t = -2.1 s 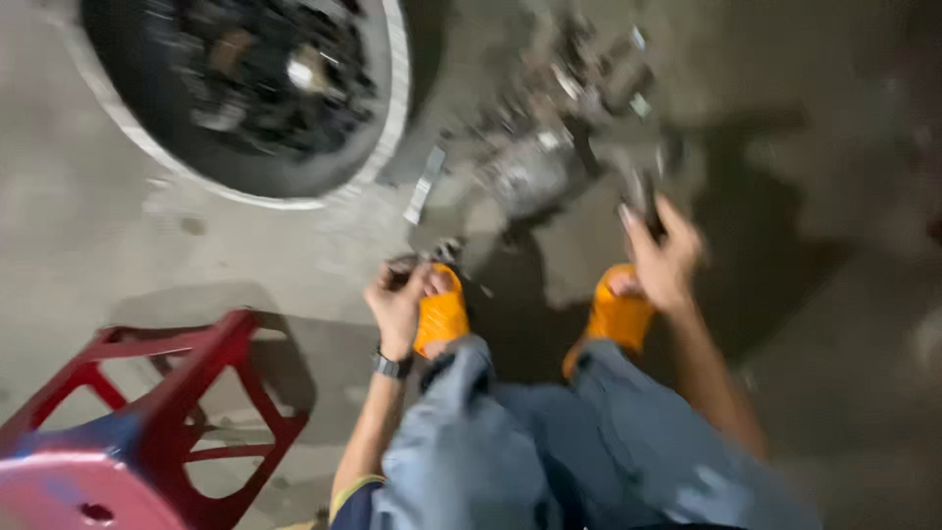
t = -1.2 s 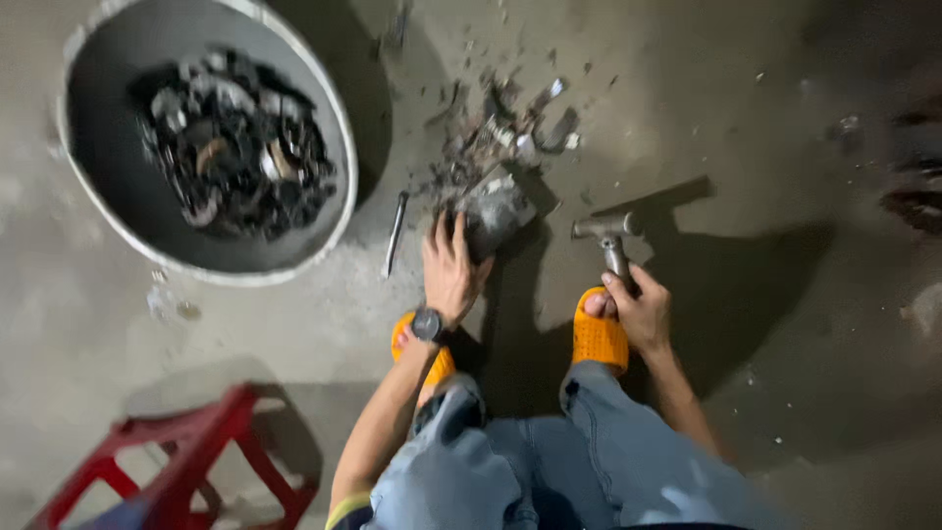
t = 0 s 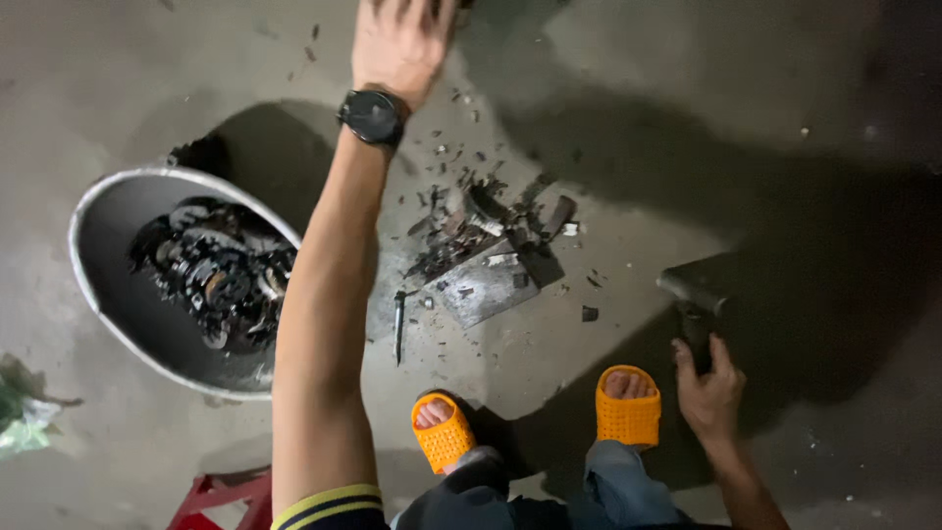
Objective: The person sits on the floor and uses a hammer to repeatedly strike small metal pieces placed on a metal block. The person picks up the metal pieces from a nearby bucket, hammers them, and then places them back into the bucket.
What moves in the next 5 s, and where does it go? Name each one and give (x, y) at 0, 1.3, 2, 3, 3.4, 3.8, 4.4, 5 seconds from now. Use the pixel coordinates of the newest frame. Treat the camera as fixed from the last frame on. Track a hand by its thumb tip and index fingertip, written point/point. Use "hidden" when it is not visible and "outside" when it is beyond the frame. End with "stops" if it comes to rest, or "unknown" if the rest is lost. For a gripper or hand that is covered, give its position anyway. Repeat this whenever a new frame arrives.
steel hammer: (693, 312) (505, 364) (480, 335) (580, 332) (562, 364) (547, 325) (548, 328) (575, 352)
curved dark clutch shoe: hidden (478, 293) (491, 288) (487, 288) (487, 289) (487, 295) (488, 282) (494, 279)
left hand: (437, 31)/outside (477, 315)/(460, 310) (474, 314)/(459, 322) (476, 315)/(456, 327) (476, 317)/(456, 329) (472, 320)/(454, 335) (503, 332)/(496, 330) (502, 319)/(483, 328)
right hand: (679, 350)/(688, 348) (510, 400)/(517, 380) (505, 382)/(504, 337) (545, 373)/(578, 361) (538, 404)/(549, 379) (544, 377)/(567, 347) (561, 376)/(563, 341) (559, 373)/(574, 357)

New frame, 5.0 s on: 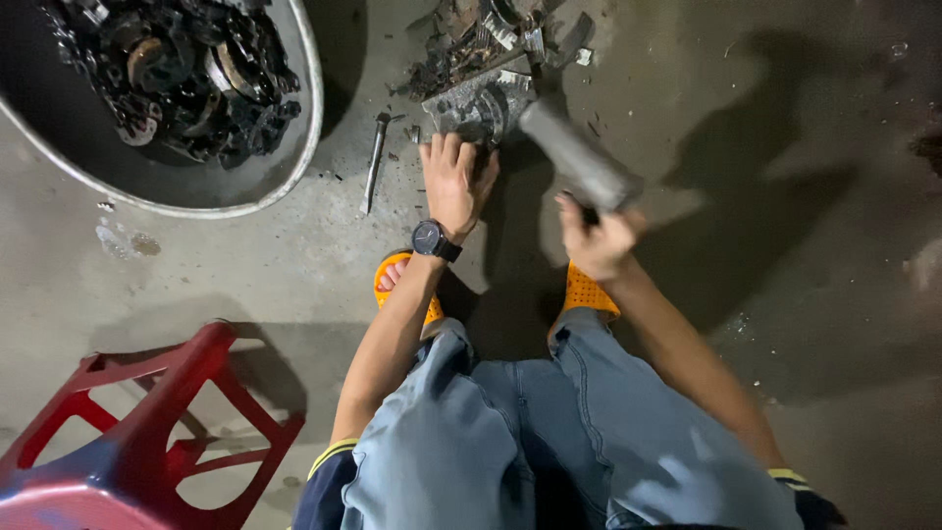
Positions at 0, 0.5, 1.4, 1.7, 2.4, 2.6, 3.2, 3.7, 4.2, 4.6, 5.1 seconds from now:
steel hammer: (580, 169) (643, 136) (714, 169) (695, 146) (704, 160) (718, 158) (686, 73) (565, 42) (573, 38) (554, 31) (451, 59)
thin steel chisel: (374, 163) (374, 163) (374, 163) (374, 163) (380, 163) (360, 176) (411, 100) (441, 94) (461, 94) (463, 95) hidden
small brown lining fragment: hidden hidden (448, 225) (455, 181) hidden hidden hidden hidden hidden hidden hidden
left hand: (495, 154)/(474, 161) (480, 145)/(489, 115) (458, 221)/(466, 229) (470, 185)/(474, 191) (383, 181)/(386, 181) (365, 190)/(363, 194) (433, 102)/(424, 90) (445, 103)/(442, 86) (472, 113)/(459, 96) (456, 109)/(459, 88) (473, 120)/(463, 97)
right hand: (558, 195)/(577, 175) (630, 181)/(653, 147) (718, 202)/(723, 163) (713, 189)/(713, 152) (704, 186)/(712, 190) (707, 183)/(714, 200) (670, 101)/(683, 107) (568, 68)/(571, 56) (576, 61)/(589, 67) (563, 66)/(563, 36) (483, 48)/(442, 28)

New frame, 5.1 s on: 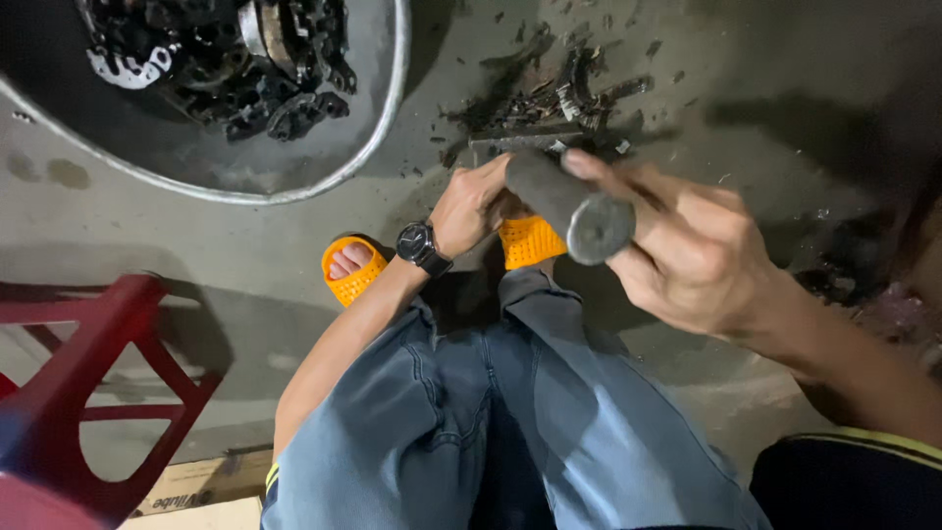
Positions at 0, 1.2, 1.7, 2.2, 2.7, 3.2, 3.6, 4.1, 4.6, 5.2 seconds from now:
steel hammer: (577, 211) (645, 129) (595, 184) (619, 131) (677, 96) (675, 130) (640, 137) (687, 156) (649, 142) (677, 121)
thin steel chisel: hidden (518, 160) (519, 149) (520, 136) (521, 124) (552, 152) (557, 146) (564, 137) (581, 140) (450, 128)
left hand: (527, 194)/(530, 177) (515, 174)/(526, 164) (525, 171)/(538, 168) (531, 166)/(533, 171) (525, 157)/(533, 136) (511, 178)/(531, 175) (530, 166)/(534, 172) (539, 164)/(560, 153) (565, 152)/(560, 160) (469, 155)/(467, 157)
right hand: (607, 212)/(582, 186) (632, 161)/(636, 133) (614, 201)/(606, 166) (631, 169)/(621, 109) (657, 140)/(663, 148) (664, 171)/(672, 132) (639, 178)/(642, 155) (673, 186)/(699, 139) (666, 172)/(696, 180) (665, 150)/(669, 165)

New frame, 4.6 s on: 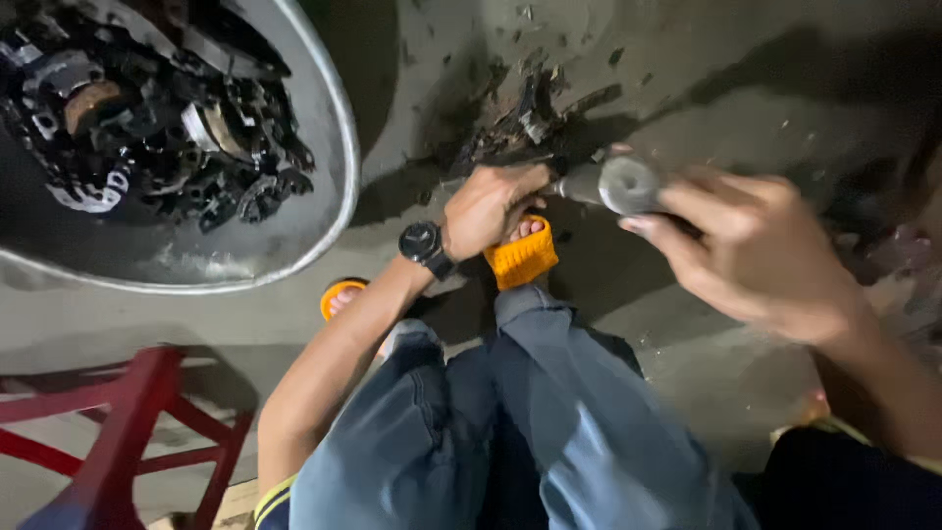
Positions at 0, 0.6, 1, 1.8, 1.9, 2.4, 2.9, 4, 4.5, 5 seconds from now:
steel hammer: (618, 188) (644, 165) (595, 223) (599, 192) (580, 187) (534, 211) (539, 184) (447, 224) (442, 221) (628, 398)
thin steel chisel: (551, 187) (421, 199) (465, 219) (466, 190) (477, 199) (473, 212) (407, 211) hidden hidden (397, 210)
curved dark clutch shoe: hidden (514, 190) (514, 190) (514, 190) (514, 190) (514, 190) (514, 190) hidden hidden (494, 175)
left hand: (539, 185)/(535, 196) (442, 211)/(441, 210) (471, 224)/(478, 213) (476, 208)/(477, 193) (469, 210)/(474, 213) (483, 224)/(475, 225) (432, 215)/(435, 214) (452, 224)/(462, 220) (411, 221)/(394, 204) (486, 217)/(484, 200)
right hand: (638, 219)/(670, 225) (635, 197)/(642, 207) (587, 251)/(596, 253) (592, 230)/(593, 218) (546, 233)/(558, 203) (539, 249)/(520, 211) (531, 234)/(582, 263) (475, 257)/(477, 235) (439, 254)/(436, 256) (600, 408)/(603, 406)

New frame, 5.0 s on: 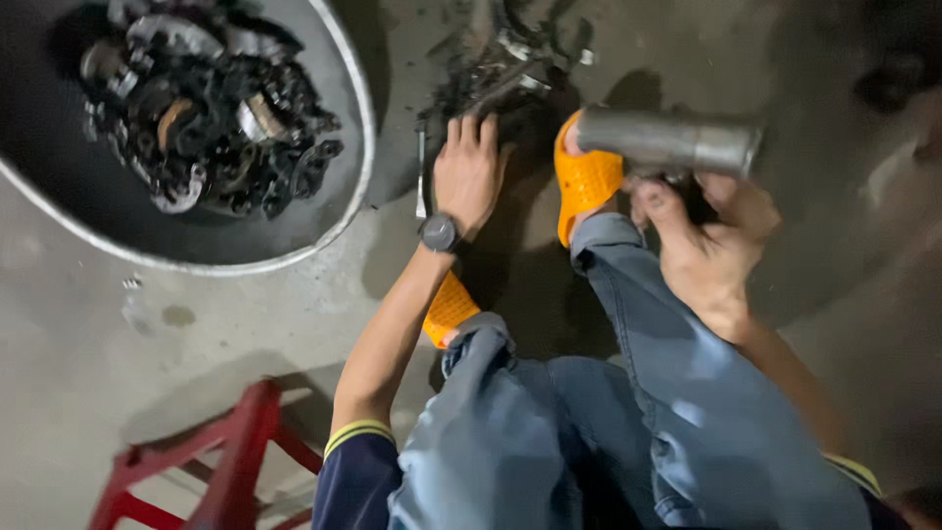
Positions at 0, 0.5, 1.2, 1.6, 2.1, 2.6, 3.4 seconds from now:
steel hammer: (670, 155) (705, 209) (670, 155) (678, 151) (679, 152) (675, 141) (678, 152)
curved dark clutch shoe: (497, 112) (493, 22) hidden hidden hidden hidden hidden
left hand: (500, 144)/(492, 123) (511, 76)/(506, 43) (283, 27)/outside outside outside (110, 86)/(17, 5) outside
right hand: (645, 176)/(654, 188) (692, 229)/(687, 230) (662, 172)/(670, 165) (677, 170)/(674, 179) (682, 168)/(681, 167) (675, 158)/(684, 155) (681, 166)/(680, 174)

